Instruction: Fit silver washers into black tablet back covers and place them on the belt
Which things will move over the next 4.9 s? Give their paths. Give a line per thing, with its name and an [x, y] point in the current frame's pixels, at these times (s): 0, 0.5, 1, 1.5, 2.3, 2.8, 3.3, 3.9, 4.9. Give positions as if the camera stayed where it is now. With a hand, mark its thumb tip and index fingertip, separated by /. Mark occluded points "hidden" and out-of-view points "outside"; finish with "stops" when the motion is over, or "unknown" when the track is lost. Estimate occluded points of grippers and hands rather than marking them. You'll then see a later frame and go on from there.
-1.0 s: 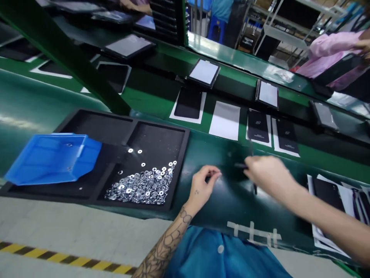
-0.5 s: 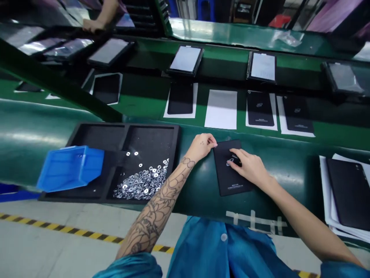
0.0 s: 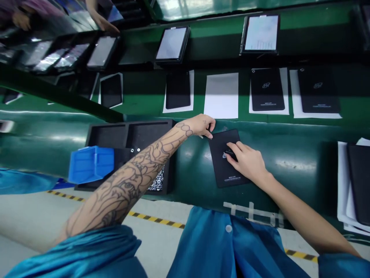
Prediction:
black tablet back cover: [230, 158] [230, 158] [230, 158] [230, 158] [230, 158] [230, 158] [230, 158] [239, 148] [264, 93]
black pen-like tool with cream tip: [231, 152] [231, 152] [232, 152] [235, 145] [206, 129] [208, 129] [239, 131] [280, 160] [261, 85]
small silver washer: [211, 137] [211, 138] [211, 138] hidden hidden hidden [208, 139] [224, 126] [250, 75]
small silver washer: hidden hidden hidden hidden hidden hidden [154, 161] hidden [207, 175]
left hand: [211, 138]/[209, 132] [212, 139]/[214, 130] [212, 139]/[209, 133] [212, 137]/[216, 126] [161, 162]/[166, 162] [162, 163]/[167, 161] [155, 163]/[157, 164] [239, 173]/[245, 173] [204, 176]/[208, 177]
right hand: [228, 153]/[228, 145] [230, 153]/[229, 145] [230, 153]/[229, 145] [225, 145]/[232, 153] [190, 125]/[209, 139] [192, 126]/[210, 139] [244, 109]/[233, 124] [280, 147]/[269, 131] [252, 91]/[255, 90]

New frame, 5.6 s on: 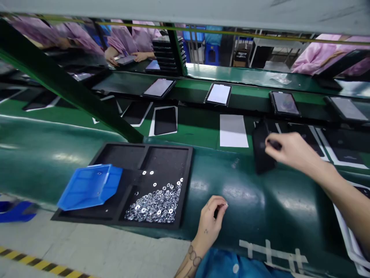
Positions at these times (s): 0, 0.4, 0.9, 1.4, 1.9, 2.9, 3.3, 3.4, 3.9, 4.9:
black tablet back cover: [251, 141] [254, 202] stops
black tablet back cover: [357, 209] [357, 209] [357, 209] [357, 209] [357, 209] [357, 209] [357, 209] [357, 209] [357, 209] [357, 222]
black pen-like tool with cream tip: [262, 131] [248, 187] [269, 171] [270, 171] [267, 174] [235, 177] [236, 177] [237, 178] [280, 195] outside
small silver washer: [264, 123] [273, 125] [273, 125] [273, 125] [273, 125] [273, 125] [273, 125] [273, 125] [273, 125] hidden
small silver washer: [227, 205] [226, 187] [233, 181] [233, 180] [274, 126] stops
small silver washer: hidden hidden hidden hidden hidden hidden [165, 189] [166, 188] [239, 215] [254, 200]
left hand: [223, 204]/[226, 208] [225, 186]/[223, 188] [228, 180]/[227, 181] [226, 181]/[230, 172] [227, 175]/[225, 172] [174, 192]/[174, 194] [164, 189]/[163, 189] [164, 189]/[163, 189] [221, 217]/[227, 214] [253, 202]/[251, 202]

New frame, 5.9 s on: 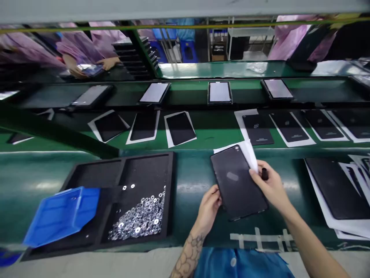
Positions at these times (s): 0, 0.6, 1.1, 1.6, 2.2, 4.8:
black tablet back cover: [238, 181] [221, 171] [220, 184] stops
white paper sheet: [249, 153] [200, 188] [235, 183] stops
black pen-like tool with cream tip: [264, 175] [241, 187] [238, 178] [245, 166] [245, 165] hidden
small silver washer: hidden hidden [202, 184] [204, 166] [201, 167] [211, 162]
left hand: [220, 191]/[223, 190] [189, 184]/[193, 177] [194, 185]/[193, 184] [204, 166]/[203, 166] [203, 168]/[203, 165] unknown
right hand: [250, 170]/[248, 166] [231, 164]/[230, 175] [230, 182]/[231, 171] [240, 151]/[233, 154] [238, 153]/[233, 156] unknown

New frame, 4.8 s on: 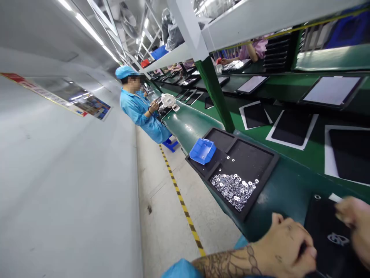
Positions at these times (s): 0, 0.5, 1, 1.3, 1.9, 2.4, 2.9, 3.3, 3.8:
black tablet back cover: [335, 236] outside outside outside stops
black tablet back cover: [351, 154] [351, 154] [351, 154] [351, 154] outside outside outside stops
white paper sheet: [336, 198] outside outside outside stops
black pen-like tool with cream tip: hidden hidden outside outside outside [340, 262] outside outside outside
small silver washer: [317, 197] outside hidden hidden hidden hidden outside stops
small silver washer: hidden hidden hidden hidden hidden [307, 200] [338, 219] stops

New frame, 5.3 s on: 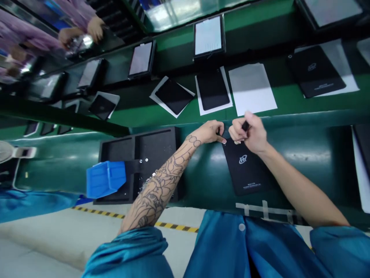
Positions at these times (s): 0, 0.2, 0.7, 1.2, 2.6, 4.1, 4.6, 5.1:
black tablet back cover: [247, 164] [247, 164] [247, 164] [247, 164] [246, 160] [321, 67] stops
black tablet back cover: [213, 89] [213, 89] [213, 89] [213, 89] [213, 89] [246, 84] [289, 147] [258, 160]
black pen-like tool with cream tip: [243, 128] [231, 130] [232, 126] [218, 134] [266, 130] hidden [287, 157] [272, 136]
small silver washer: [187, 159] [187, 159] [187, 159] [187, 159] [241, 190] [239, 170] hidden hidden
left hand: [225, 144]/[221, 137] [224, 140]/[223, 140] [227, 140]/[228, 132] [179, 158]/[180, 154] [238, 192]/[240, 195] [237, 170]/[232, 167] unknown
right hand: [250, 103]/[248, 133] [234, 110]/[235, 138] [235, 108]/[238, 134] [215, 117]/[225, 139] [260, 122]/[256, 141] [260, 73]/[261, 69] [279, 156]/[283, 155] [256, 128]/[253, 131]

